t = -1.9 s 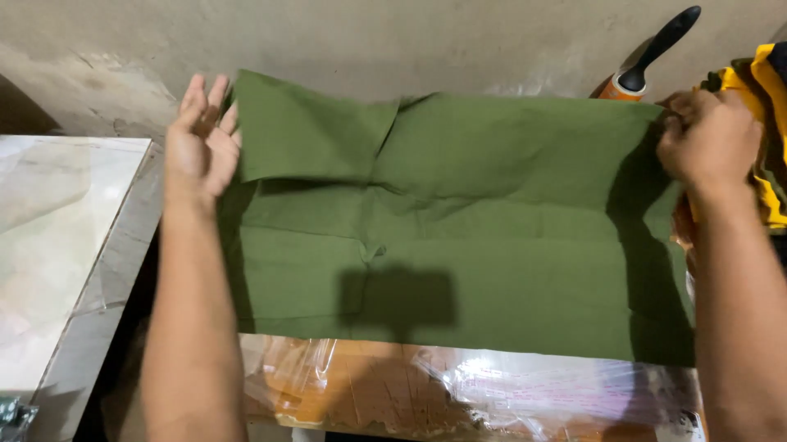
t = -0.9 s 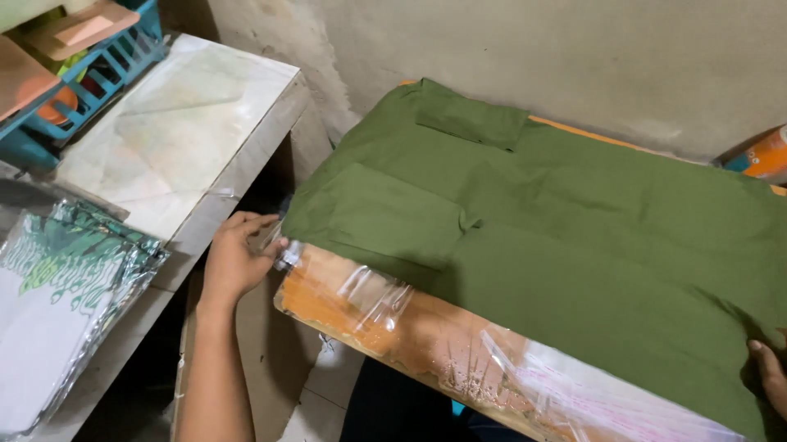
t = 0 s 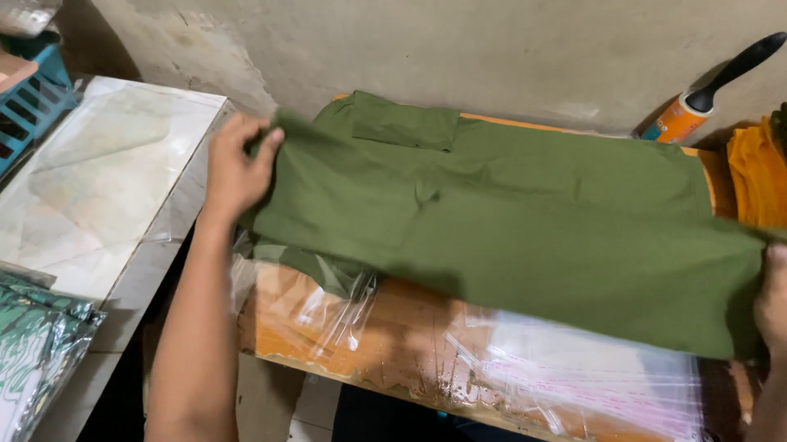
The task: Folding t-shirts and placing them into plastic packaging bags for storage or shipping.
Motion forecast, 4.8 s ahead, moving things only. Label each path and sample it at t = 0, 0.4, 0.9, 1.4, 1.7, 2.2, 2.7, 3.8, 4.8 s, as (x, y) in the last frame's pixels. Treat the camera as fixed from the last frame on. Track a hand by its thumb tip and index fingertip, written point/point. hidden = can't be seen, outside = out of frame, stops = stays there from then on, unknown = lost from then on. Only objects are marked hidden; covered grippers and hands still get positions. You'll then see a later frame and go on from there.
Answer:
olive green t-shirt: (504, 227) (501, 213) (506, 211) (496, 217) (492, 217) (489, 225) (496, 226) (482, 221) (485, 200)
left hand: (279, 132)/(276, 131) (267, 186)/(262, 191) (219, 195)/(223, 196) (226, 227)/(228, 229) (206, 231)/(210, 233) (221, 251)/(225, 251) (365, 226)/(352, 190) (373, 169)/(368, 150) (269, 113)/(286, 75)

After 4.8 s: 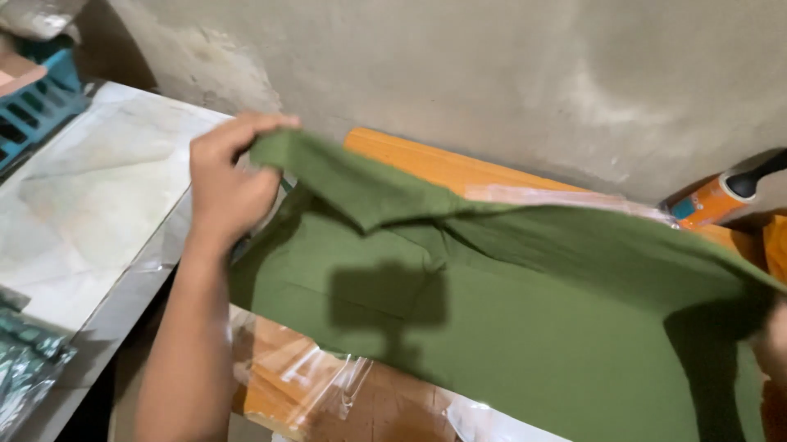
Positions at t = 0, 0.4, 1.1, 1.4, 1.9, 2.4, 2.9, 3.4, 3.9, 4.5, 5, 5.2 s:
olive green t-shirt: (504, 289) (480, 333) (481, 325) (483, 325) (492, 336) (489, 336) (500, 341) (488, 326) (494, 322) (497, 333) (498, 338) (502, 332)
left hand: (275, 165)/(298, 129) (236, 235)/(255, 223) (266, 177)/(275, 171) (266, 181)/(269, 159) (286, 198)/(273, 212) (266, 191)/(267, 196) (296, 208)/(278, 200) (270, 169)/(279, 163) (293, 182)/(284, 165) (291, 357)/(306, 346) (282, 246)/(294, 231) (305, 189)/(293, 168)

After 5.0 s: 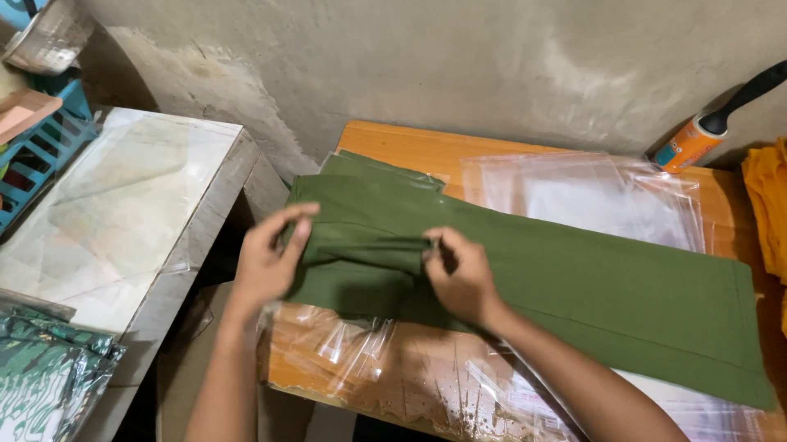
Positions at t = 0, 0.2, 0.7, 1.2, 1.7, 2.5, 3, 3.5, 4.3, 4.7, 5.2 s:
olive green t-shirt: (510, 282) (514, 282) (507, 279) (492, 277) (511, 283) (505, 278) (452, 266) (451, 268) (439, 265) stops
left hand: (309, 224)/(317, 211) (322, 173)/(305, 159) (296, 192)/(297, 179) (298, 170)/(294, 183) (299, 165)/(283, 167) (529, 303)/(524, 243) (543, 242)/(530, 237) (574, 259)/(544, 227) (491, 281)/(488, 227) (536, 284)/(519, 245) (304, 205)/(276, 212)
right hand: (431, 256)/(422, 243) (433, 209)/(442, 193) (439, 250)/(447, 218) (690, 253)/(693, 247) (706, 257)/(729, 276) (761, 318)/(755, 323) (586, 276)/(579, 269) (608, 256)/(613, 247) (509, 302)/(519, 244) (567, 268)/(594, 230) (576, 273)/(588, 269)

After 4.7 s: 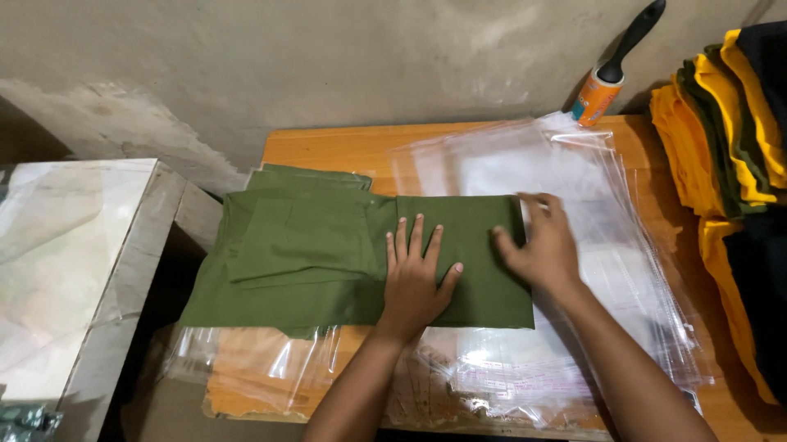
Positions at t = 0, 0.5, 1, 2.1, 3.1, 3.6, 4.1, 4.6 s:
olive green t-shirt: (369, 260) (375, 262) (374, 259) (659, 343) (538, 259) (546, 272) (547, 273) (591, 245)
left hand: (459, 263)/(440, 228) (231, 227)/(207, 238) (216, 227)/(209, 228) (547, 254)/(545, 215) (489, 224)/(513, 194) (559, 241)/(549, 205) (555, 246)/(558, 218) (548, 312)/(576, 234)
right hand: (494, 240)/(513, 198) (504, 243)/(517, 236) (513, 219)/(524, 216) outside (512, 283)/(569, 232) (523, 303)/(585, 248) (616, 309)/(678, 289) (658, 217)/(748, 194)

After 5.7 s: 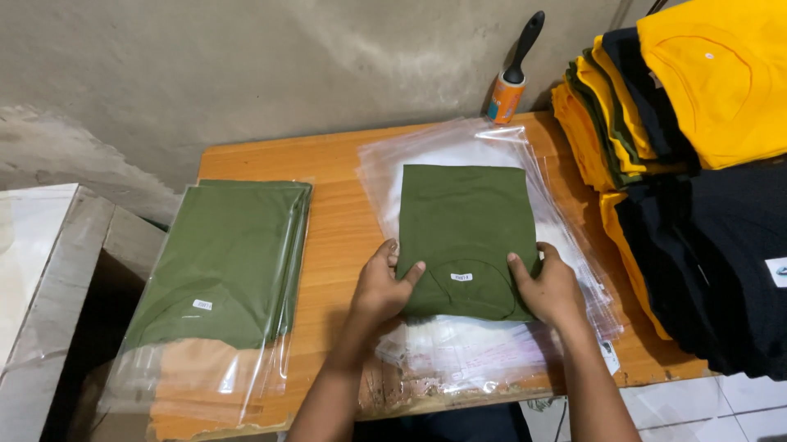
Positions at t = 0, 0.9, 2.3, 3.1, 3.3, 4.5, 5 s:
olive green t-shirt: (467, 239) (473, 235) (451, 348) (548, 332) (539, 323) (610, 331) (613, 372)
clear plastic bag: hidden hidden hidden (466, 232) (461, 232) (476, 8) (454, 188)
left hand: (417, 265)/(394, 245) (432, 227)/(428, 214) (427, 267)/(420, 229) (462, 183)/(460, 165) (399, 155)/(413, 144) outside (470, 282)/(483, 272)
right hand: (510, 259)/(535, 248) (509, 222)/(508, 210) (488, 396)/(464, 325) (582, 325)/(565, 306) (574, 319)/(558, 301) (641, 323)/(622, 303) (646, 363)/(622, 344)

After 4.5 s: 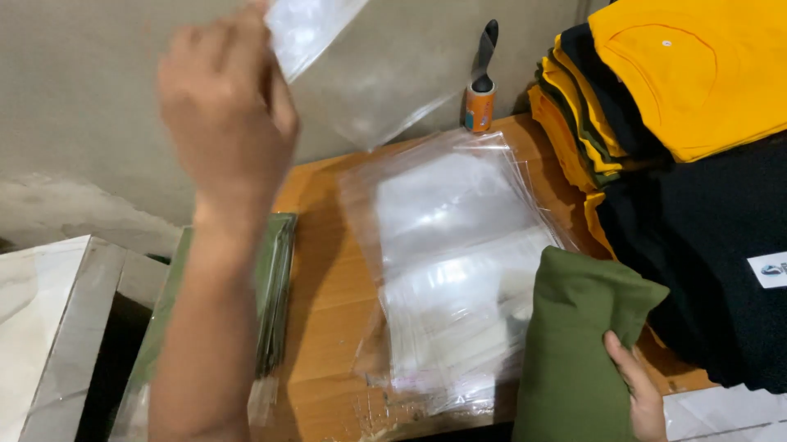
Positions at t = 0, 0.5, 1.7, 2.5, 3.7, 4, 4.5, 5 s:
olive green t-shirt: (584, 350) (588, 394) (503, 384) (436, 336) (429, 271) (449, 268) (476, 298) (433, 282)
clear plastic bag: (363, 55) (418, 211) (407, 237) (397, 247) (437, 270) (461, 266) (480, 285) (445, 280)
left hand: (265, 58)/(265, 35) (443, 304)/(457, 293) (427, 294)/(434, 295) (393, 296)/(292, 272) (431, 368)/(417, 318) (380, 332)/(377, 299) (427, 278)/(430, 258) (372, 235)/(411, 229)
right hand: (613, 341)/(598, 317) (617, 386)/(599, 363) (506, 345)/(523, 335) (437, 286)/(435, 269) (438, 220)/(420, 222) (465, 219)/(446, 215) (471, 246)/(445, 232) (395, 247)/(421, 202)

